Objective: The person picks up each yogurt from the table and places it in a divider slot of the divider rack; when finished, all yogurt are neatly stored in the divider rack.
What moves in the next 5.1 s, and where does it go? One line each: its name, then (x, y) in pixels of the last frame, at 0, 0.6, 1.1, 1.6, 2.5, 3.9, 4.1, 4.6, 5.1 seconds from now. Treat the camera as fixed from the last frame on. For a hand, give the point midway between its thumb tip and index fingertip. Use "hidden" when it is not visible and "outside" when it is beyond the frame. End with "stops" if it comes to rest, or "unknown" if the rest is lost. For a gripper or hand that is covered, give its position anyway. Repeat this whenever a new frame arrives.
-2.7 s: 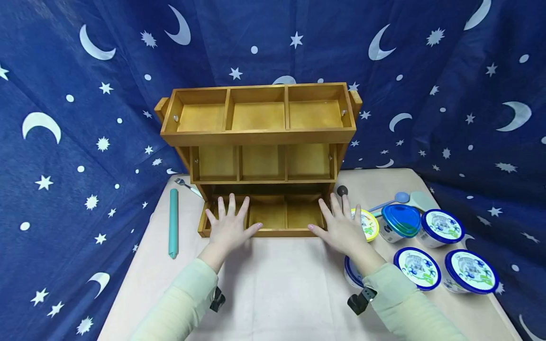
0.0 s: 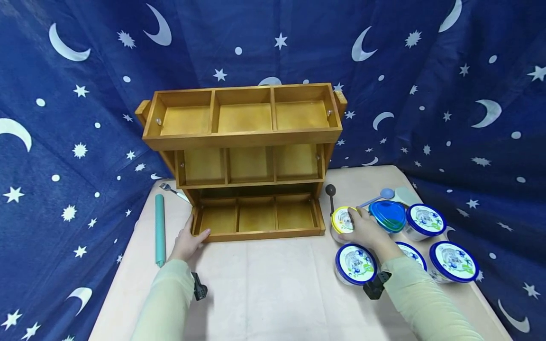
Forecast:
yogurt cup with yellow-rimmed lid: (344, 223) (342, 210) (325, 206) (309, 207) (297, 207) (300, 213) stops
right hand: (351, 223) (350, 209) (334, 206) (317, 207) (304, 208) (317, 213) (323, 216) (333, 228) (341, 239)

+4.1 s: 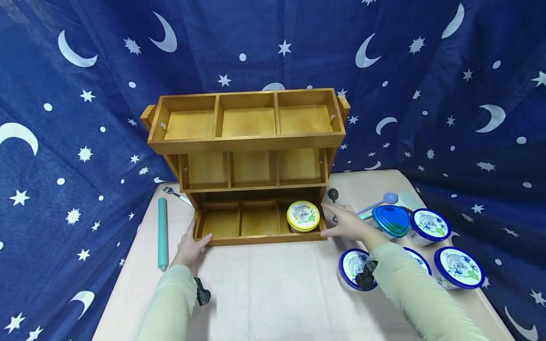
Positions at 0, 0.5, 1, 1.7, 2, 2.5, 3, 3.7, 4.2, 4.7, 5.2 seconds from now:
yogurt cup with blue-rimmed white lid: (357, 269) (357, 269) (357, 269) (357, 269) (363, 272) (356, 269) (352, 265) (347, 265) (333, 261) (304, 254) (280, 232)
right hand: (327, 220) (337, 232) (344, 244) (346, 261) (345, 264) (340, 259) (341, 261) (345, 269) (332, 262) (304, 255) (279, 233)

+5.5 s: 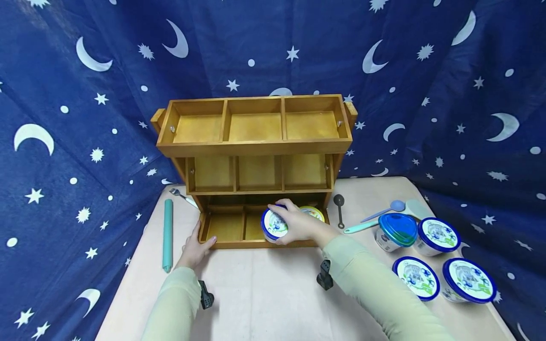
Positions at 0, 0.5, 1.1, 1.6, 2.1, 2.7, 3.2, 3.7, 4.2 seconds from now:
yogurt cup with blue-rimmed white lid: (276, 224) (268, 220) (264, 223) stops
right hand: (276, 225) (266, 220) (264, 224) (265, 227) (264, 228) (277, 231) (296, 228) (324, 218) (350, 218)

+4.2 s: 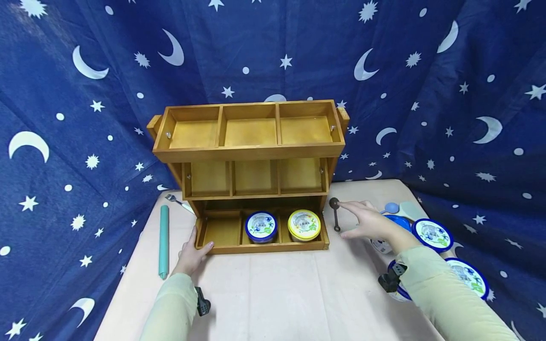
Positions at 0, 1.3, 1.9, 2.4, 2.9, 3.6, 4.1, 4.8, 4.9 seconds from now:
yogurt cup with solid blue lid: (392, 229) (389, 232) (384, 231) (382, 231) (372, 231) (325, 235) (298, 241) (249, 236) (244, 235)
right hand: (345, 220) (398, 231) (392, 230) (391, 227) (380, 226) (332, 232) (304, 239) (254, 236) (249, 234)

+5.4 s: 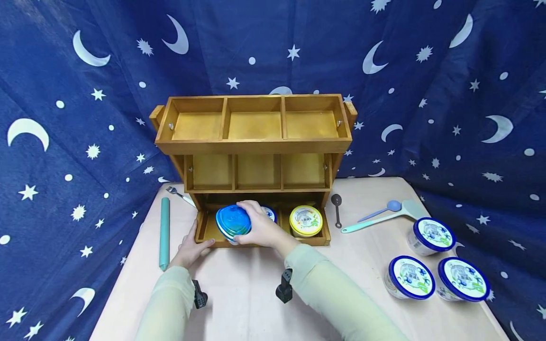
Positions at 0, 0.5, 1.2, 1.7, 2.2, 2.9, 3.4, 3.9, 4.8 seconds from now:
yogurt cup with solid blue lid: (233, 223) (223, 223) stops
right hand: (238, 223) (229, 222) (226, 224) (231, 221) (233, 222) (258, 219) (291, 223) (334, 220) (392, 247)

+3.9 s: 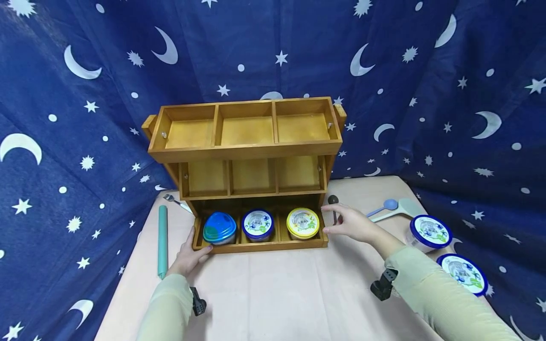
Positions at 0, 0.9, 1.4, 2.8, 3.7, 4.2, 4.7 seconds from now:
yogurt cup with blue-rimmed white lid: (407, 276) (407, 276) (407, 276) (398, 269) (375, 233) (358, 210) (336, 189)
right hand: (329, 221) (388, 246) (400, 263) (394, 269) (380, 234) (363, 209) (345, 191)

